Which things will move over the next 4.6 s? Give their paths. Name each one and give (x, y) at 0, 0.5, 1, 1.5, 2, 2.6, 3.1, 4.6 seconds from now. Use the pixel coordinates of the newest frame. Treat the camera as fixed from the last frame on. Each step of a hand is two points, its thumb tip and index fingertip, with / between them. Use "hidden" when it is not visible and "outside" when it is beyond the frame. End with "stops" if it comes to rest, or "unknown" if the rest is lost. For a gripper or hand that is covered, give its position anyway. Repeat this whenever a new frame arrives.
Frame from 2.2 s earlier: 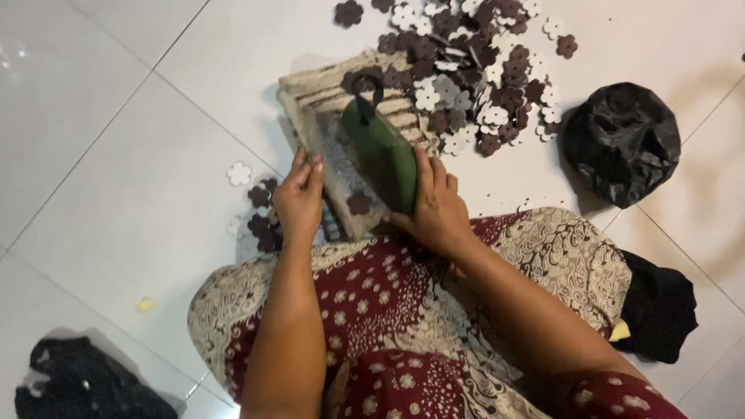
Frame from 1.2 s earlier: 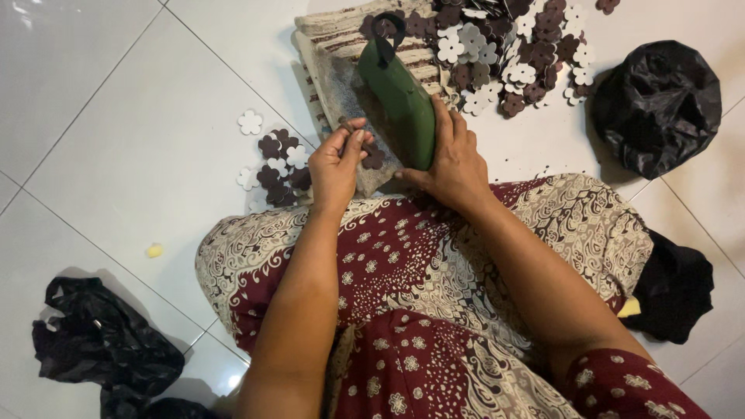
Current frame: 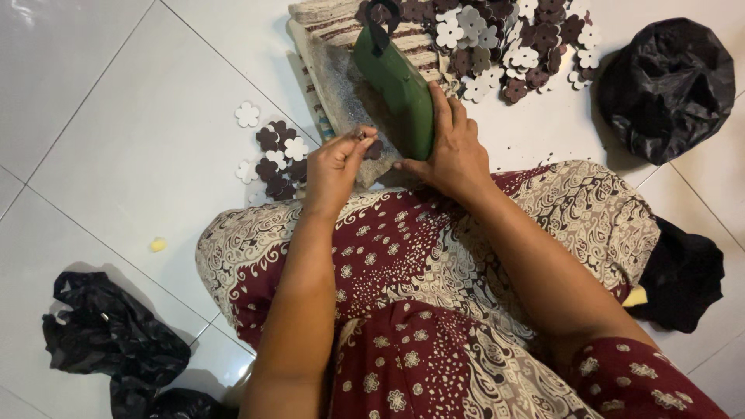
green plastic shoe last: (396, 91) (419, 87) (490, 124) (401, 166) (634, 228) (415, 136) (398, 172) (413, 110)
thin metal nail punch: (360, 136) (379, 134) (377, 132) (385, 130) (393, 128) (397, 133) hidden (393, 136)
left hand: (368, 141)/(374, 134) (380, 142)/(387, 134) (379, 130)/(388, 144) (381, 145)/(386, 137) (395, 136)/(397, 148) (395, 138)/(398, 146) (385, 153)/(383, 150) (388, 146)/(395, 135)
right hand: (400, 171)/(438, 80) (437, 183)/(472, 79) (469, 236)/(512, 174) (430, 231)/(459, 147) (469, 236)/(511, 189) (451, 235)/(492, 151) (440, 233)/(459, 148) (437, 193)/(477, 109)

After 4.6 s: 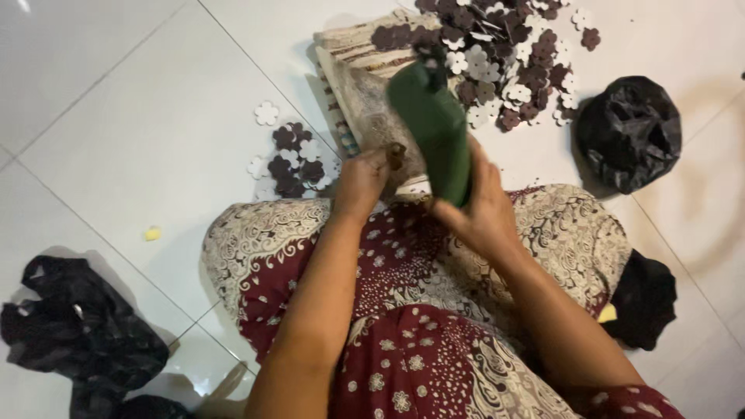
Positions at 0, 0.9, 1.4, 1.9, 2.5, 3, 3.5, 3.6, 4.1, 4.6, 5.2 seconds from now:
green plastic shoe last: (434, 126) (442, 114) (442, 114) (442, 114) (442, 114) (442, 114) (441, 119) (439, 119) (442, 118) (441, 116) (440, 104)
thin metal nail punch: (395, 152) (386, 155) (338, 125) (291, 98) (306, 98) (377, 123) (387, 139) (388, 141) (388, 143) (392, 153) (401, 157)
brown flower cutout: hidden (406, 164) (422, 151) hidden hidden hidden hidden hidden hidden hidden hidden
left hand: (389, 161)/(397, 152) (398, 163)/(392, 157) (342, 125)/(344, 117) (296, 94)/(276, 76) (307, 94)/(297, 77) (384, 124)/(380, 99) (397, 151)/(400, 136) (396, 152)/(400, 137) (394, 156)/(399, 142) (398, 163)/(403, 153) (401, 166)/(405, 152)
right hand: (436, 206)/(476, 134) (409, 172)/(417, 157) (438, 157)/(446, 134) (359, 174)/(357, 164) (317, 181)/(317, 167) (405, 167)/(413, 155) (467, 164)/(492, 137) (465, 166)/(495, 135) (459, 164)/(480, 141) (456, 163)/(478, 139) (431, 171)/(476, 119)

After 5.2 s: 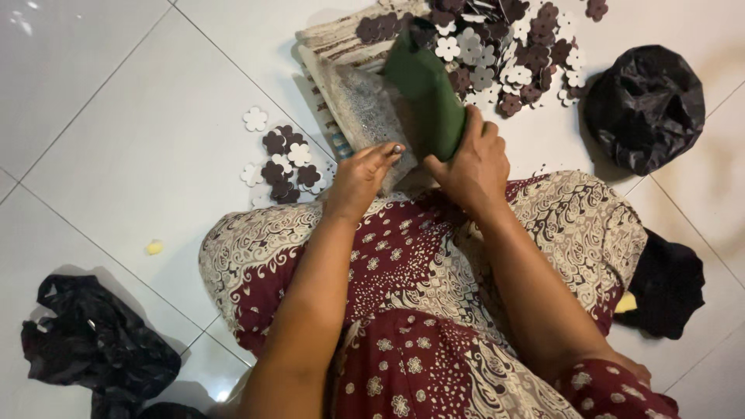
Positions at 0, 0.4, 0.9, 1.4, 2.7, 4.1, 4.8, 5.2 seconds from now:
green plastic shoe last: (427, 93) (488, 115) (432, 164) (423, 158) (593, 131) (673, 198) (435, 91) (455, 88)
thin metal nail punch: (397, 150) (400, 145) hidden hidden (408, 144) (414, 149) (394, 142) (393, 152)
left hand: (398, 160)/(401, 145) (395, 158)/(401, 146) (402, 164)/(399, 148) (374, 161)/(382, 142) (408, 155)/(415, 146) (411, 157)/(414, 145) (404, 149)/(405, 138) (406, 155)/(405, 143)
right hand: (430, 163)/(473, 105) (460, 223)/(503, 151) (445, 229)/(476, 151) (440, 227)/(469, 150) (485, 244)/(507, 210) (482, 253)/(501, 215) (440, 156)/(476, 86) (415, 159)/(426, 134)

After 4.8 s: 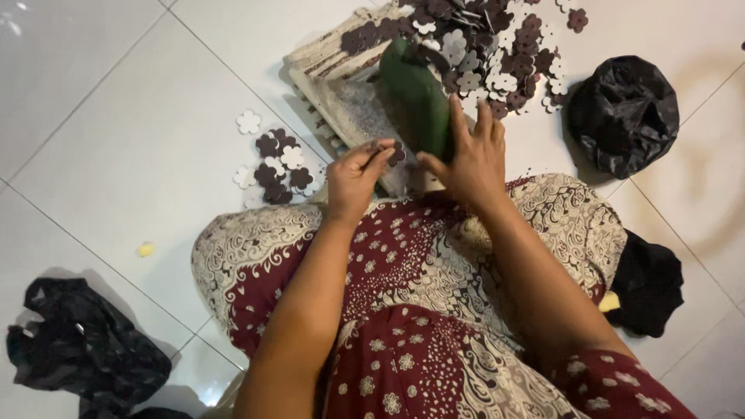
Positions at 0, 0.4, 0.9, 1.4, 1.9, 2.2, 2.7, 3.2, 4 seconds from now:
green plastic shoe last: (417, 102) (433, 101) (433, 101) (433, 101) (433, 105) (422, 91) stops
thin metal nail punch: (381, 148) (379, 157) (333, 136) (339, 131) (329, 137) (325, 134) (321, 128) (307, 130) (298, 126)
round black plastic bag: (623, 118) (623, 118) (623, 118) (623, 118) (623, 118) (623, 118) (623, 118) (663, 83) (620, 134)
left hand: (389, 155)/(391, 144) (391, 161)/(391, 150) (333, 135)/(342, 123) (346, 141)/(358, 139) (342, 141)/(339, 147) (355, 138)/(339, 147) (342, 123)/(328, 131) (331, 128)/(314, 139) (318, 124)/(303, 133)
right hand: (424, 162)/(456, 97) (400, 164)/(411, 141) (405, 167)/(412, 147) (435, 141)/(444, 112) (437, 144)/(472, 104) (407, 157)/(458, 107) (456, 111)/(492, 84) (594, 109)/(625, 94) (639, 145)/(637, 136)

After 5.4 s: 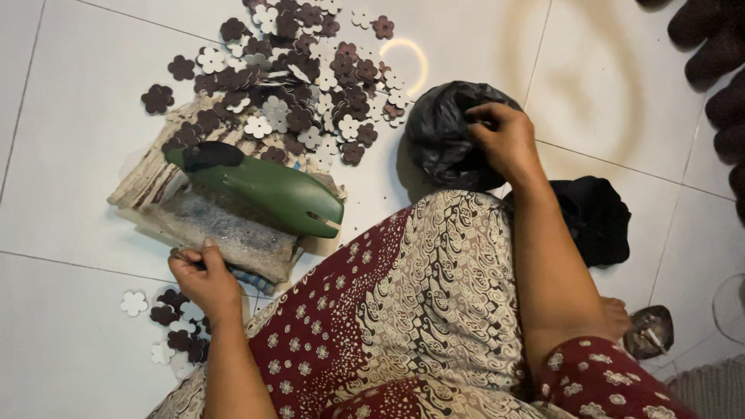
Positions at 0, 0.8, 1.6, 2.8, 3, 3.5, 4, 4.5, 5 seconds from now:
round black plastic bag: (460, 135) (460, 135) (474, 138) stops
small bunch of dark brown flower cutouts: (477, 114) (504, 125) hidden hidden hidden hidden hidden hidden hidden
dark flower cutout with holes: hidden hidden hidden hidden (495, 127) (487, 133) (498, 140) (503, 144) hidden
right hand: (470, 129)/(473, 111) (522, 115)/(502, 114) (477, 181)/(501, 111) (491, 135)/(505, 124) (499, 131)/(502, 125) (502, 134)/(497, 128) (512, 142)/(508, 137) (510, 139)/(517, 141) (508, 125)/(542, 99)

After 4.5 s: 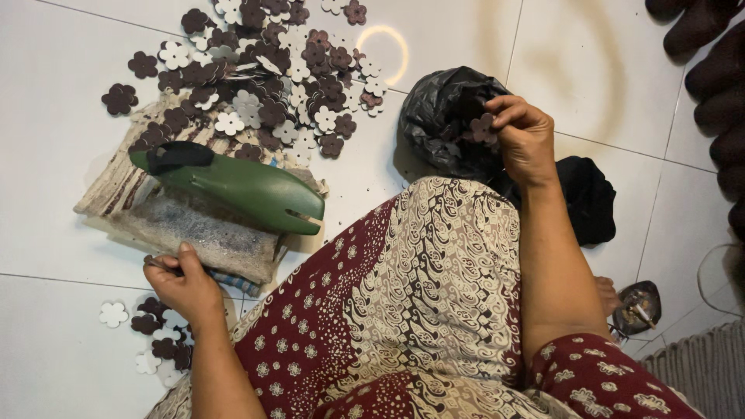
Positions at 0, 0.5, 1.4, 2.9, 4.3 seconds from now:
green plastic shoe last: (235, 187) (235, 187) (235, 187) (227, 174) (257, 199)
thin metal nail punch: (160, 264) (164, 257) (57, 279) (227, 215) (253, 217)
brown flower cutout: hidden hidden (201, 318) (258, 231) hidden
round black plastic bag: (455, 125) (458, 123) (493, 108) stops
left hand: (182, 246)/(176, 261) (189, 242)/(178, 256) (76, 267)/(90, 257) (237, 216)/(240, 204) (253, 223)/(249, 208)
right hand: (490, 123)/(497, 125) (489, 109)/(521, 80) (220, 305)/(209, 293) (302, 197)/(299, 171) (331, 245)/(318, 160)

